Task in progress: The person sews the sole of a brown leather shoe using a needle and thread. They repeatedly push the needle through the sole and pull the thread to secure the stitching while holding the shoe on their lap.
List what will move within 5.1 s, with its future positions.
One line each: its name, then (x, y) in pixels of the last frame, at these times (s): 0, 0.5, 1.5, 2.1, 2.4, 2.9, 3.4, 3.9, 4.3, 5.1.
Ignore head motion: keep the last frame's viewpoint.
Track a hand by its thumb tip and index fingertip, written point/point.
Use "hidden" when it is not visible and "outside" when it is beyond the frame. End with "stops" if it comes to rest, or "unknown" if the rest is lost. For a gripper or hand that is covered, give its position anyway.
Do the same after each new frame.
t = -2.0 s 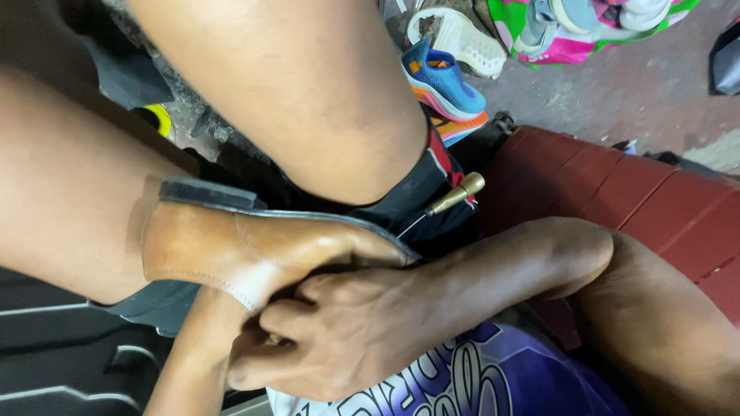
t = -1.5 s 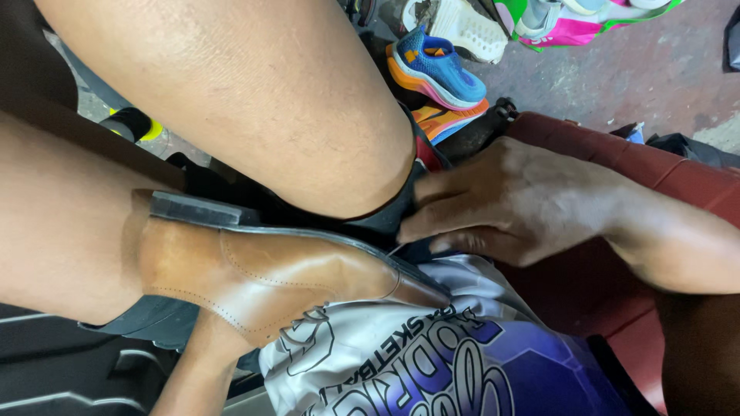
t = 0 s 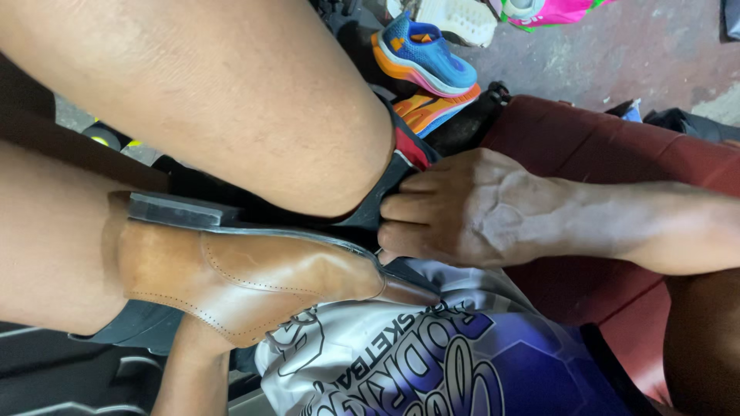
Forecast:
brown leather shoe: (264, 275) (256, 261) (253, 253) (256, 266) (261, 268) (262, 263) (261, 257) (263, 267) (274, 253) (283, 250)
wooden-handled stitching awl: (384, 248) hidden hidden (431, 245) (461, 258) (437, 254) (417, 251) (424, 236) (423, 235) (422, 226)
dark sewing thread: hidden hidden hidden (365, 292) (376, 313) (376, 291) (390, 277) (385, 234) (415, 227) (86, 286)
left hand: (289, 277)/(304, 256) (247, 293)/(252, 265) (389, 251)/(386, 240) (325, 300)/(350, 263) (394, 323)/(390, 226) (395, 314)/(355, 188) (404, 298)/(350, 163) (191, 318)/(175, 293) (141, 315)/(123, 306) unknown
right hand: (401, 258)/(406, 234) (418, 208)/(469, 170) (437, 274)/(421, 225) (441, 291)/(449, 292) (435, 321)/(429, 300) (472, 204)/(455, 175) (438, 248)/(399, 214) (407, 279)/(364, 211) (384, 291)/(359, 216) (388, 280)/(356, 208)

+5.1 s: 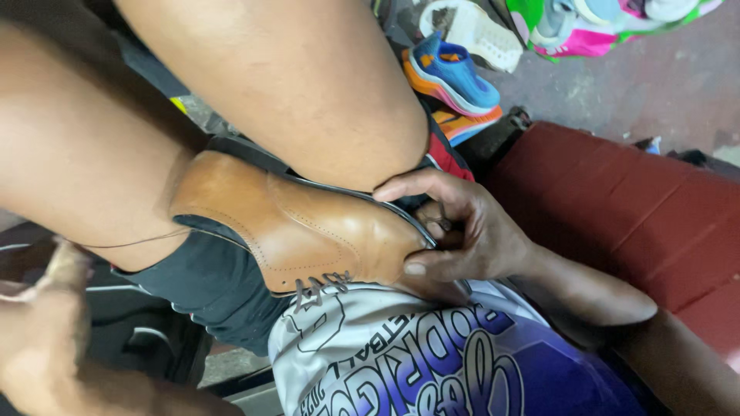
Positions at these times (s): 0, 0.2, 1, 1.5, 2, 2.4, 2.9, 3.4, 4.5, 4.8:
brown leather shoe: (312, 231) (310, 230) (311, 236) (311, 231) (294, 247) (293, 256) (310, 246) (319, 223) (315, 230) (309, 221)
wooden-handled stitching awl: (443, 224) (444, 220) (451, 224) (415, 206) (436, 184) (453, 164) (452, 179) hidden (386, 302) (390, 290)
dark sewing thread: (136, 242) (134, 249) (146, 247) (150, 243) (147, 249) (149, 252) (430, 213) (410, 268) (382, 261) (382, 261)
right hand: (408, 269)/(383, 198) (412, 268)/(389, 194) (425, 287)/(379, 182) (416, 299)/(387, 171) (475, 210)/(479, 212) (454, 180)/(455, 211) (456, 193)/(444, 227) (438, 230)/(403, 243) (445, 306)/(397, 292) (458, 301)/(401, 278)

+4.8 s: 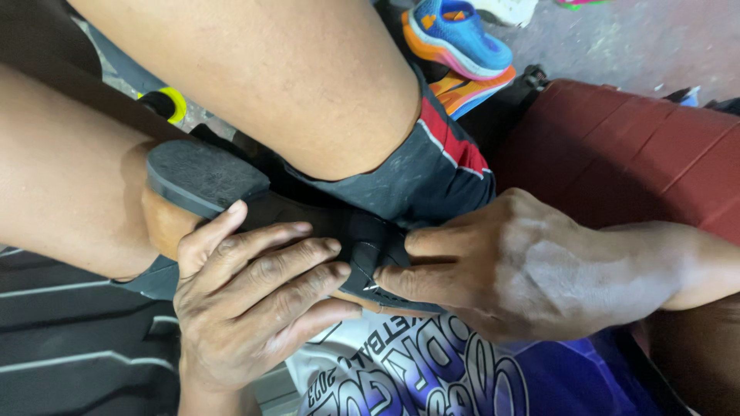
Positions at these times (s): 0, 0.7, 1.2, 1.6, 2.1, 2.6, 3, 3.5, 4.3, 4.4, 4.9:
brown leather shoe: (283, 220) (245, 202) (263, 240) (221, 224) (226, 220) (235, 230) (243, 227) (250, 226) (256, 223) (257, 227) (255, 231)
wooden-handled stitching awl: (375, 287) (374, 266) (373, 249) (380, 224) (390, 195) (388, 203) (387, 203) (385, 204) hidden hidden hidden
left hand: (361, 312)/(340, 272) (357, 284)/(337, 243) (283, 293)/(210, 247) (186, 282)/(180, 240) (222, 285)/(227, 244) (242, 260)/(271, 247) (350, 254)/(372, 246) (357, 261)/(364, 243) (403, 274)/(412, 263) (391, 270)/(411, 271) (348, 249)/(353, 253)
right hand: (448, 295)/(386, 275) (444, 293)/(381, 264) (429, 255)/(376, 244) (414, 206)/(366, 207) (415, 202)/(365, 196) (416, 211)/(365, 203) (414, 208)/(370, 203) (421, 207)/(376, 203) (439, 251)/(380, 214) (438, 253)/(381, 211) (426, 248)/(395, 217)

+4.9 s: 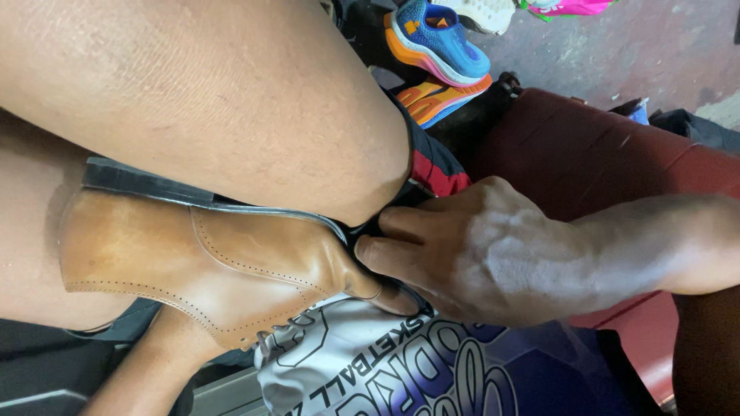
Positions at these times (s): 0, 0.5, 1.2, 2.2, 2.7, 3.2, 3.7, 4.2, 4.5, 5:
brown leather shoe: (231, 263) (231, 260) (224, 255) (135, 256) (181, 236) (178, 241) (218, 261) (247, 268) (257, 251) (261, 248)
dark sewing thread: (90, 333) (90, 333) hidden hidden hidden hidden (92, 353) (150, 336) (175, 328) (208, 318)
left hand: (332, 279)/(337, 283) (310, 277)/(340, 281) (321, 267)/(331, 263) (145, 324)/(84, 311) (212, 331)/(169, 314) outside/(67, 405) outside/(18, 364) (96, 331)/(81, 335) (129, 341)/(54, 333) (178, 344)/(149, 346)
right hand: (414, 284)/(384, 254) (407, 268)/(390, 248) (371, 284)/(379, 250) (205, 397)/(134, 347) (275, 341)/(227, 330) (258, 339)/(188, 319) (229, 340)/(213, 306) (299, 384)/(257, 362) (305, 358)/(268, 337) (303, 359)/(274, 343)

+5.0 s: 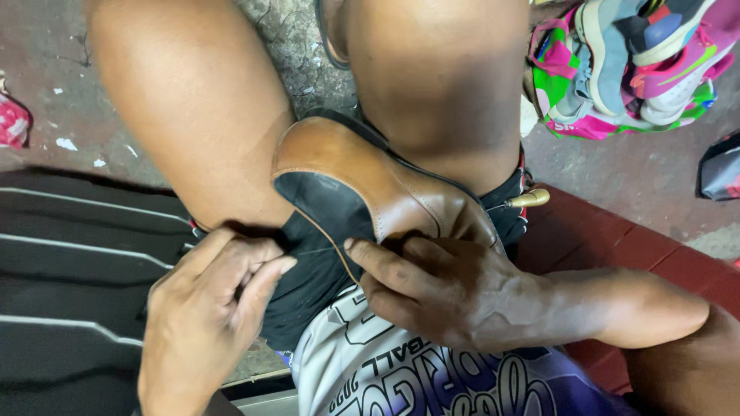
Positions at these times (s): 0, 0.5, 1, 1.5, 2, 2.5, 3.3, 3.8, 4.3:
brown leather shoe: (391, 202) (380, 201) (372, 206) (349, 217) (316, 240) (312, 241) (308, 246) (311, 235) (317, 229)
wooden-handled stitching awl: (523, 200) (523, 200) (523, 200) (523, 200) (475, 231) (453, 236) (460, 239) hidden hidden
dark sewing thread: (318, 251) (328, 213) (245, 227) (235, 229) (208, 234) (187, 238) (182, 240) (177, 231) (239, 212)
left hand: (287, 265)/(265, 258) (308, 227)/(308, 224) (335, 256)/(374, 218) (421, 244)/(423, 248) (337, 252)/(342, 249) (338, 254)/(342, 249) (316, 255)/(320, 244) (310, 248)/(312, 236) (311, 256)/(315, 225)
right hand: (395, 306)/(375, 285) (365, 309)/(371, 285) (347, 312)/(348, 291) (381, 356)/(359, 314) (503, 243)/(496, 221) (504, 258)/(474, 230) (494, 265)/(477, 237) (471, 246)/(482, 229) (478, 231)/(531, 211)

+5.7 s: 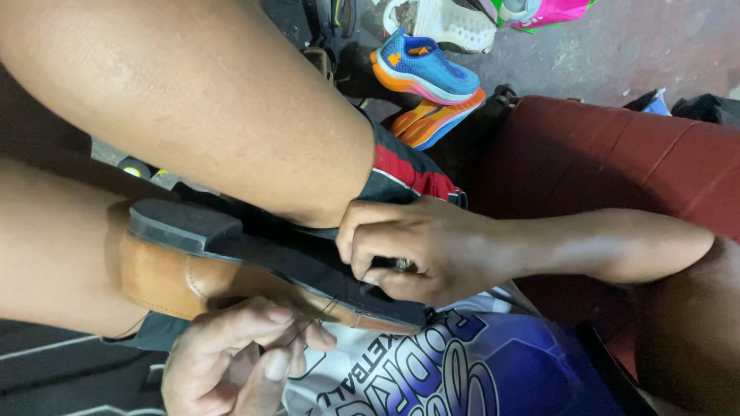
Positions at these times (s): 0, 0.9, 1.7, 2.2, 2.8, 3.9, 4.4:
brown leather shoe: (260, 275) (238, 265) (207, 236) (262, 263) (271, 263) (268, 266) (280, 262)
wooden-handled stitching awl: (401, 265) hidden hidden (400, 243) (403, 243) (399, 232) (406, 229)
dark sewing thread: (318, 317) (331, 268) (364, 236) (386, 236) (394, 243) (61, 311) (90, 305)
left hand: (279, 339)/(269, 304) (377, 318)/(322, 200) (311, 289)/(300, 254) (197, 316)/(179, 317) (139, 338)/(108, 345) (216, 295)/(186, 293) (240, 310)/(207, 277)
right hand: (373, 280)/(370, 271) (415, 156)/(410, 142) (403, 218)/(365, 202) (365, 298)/(344, 227) (367, 293)/(354, 232) (374, 284)/(352, 224) (386, 280)/(362, 217)

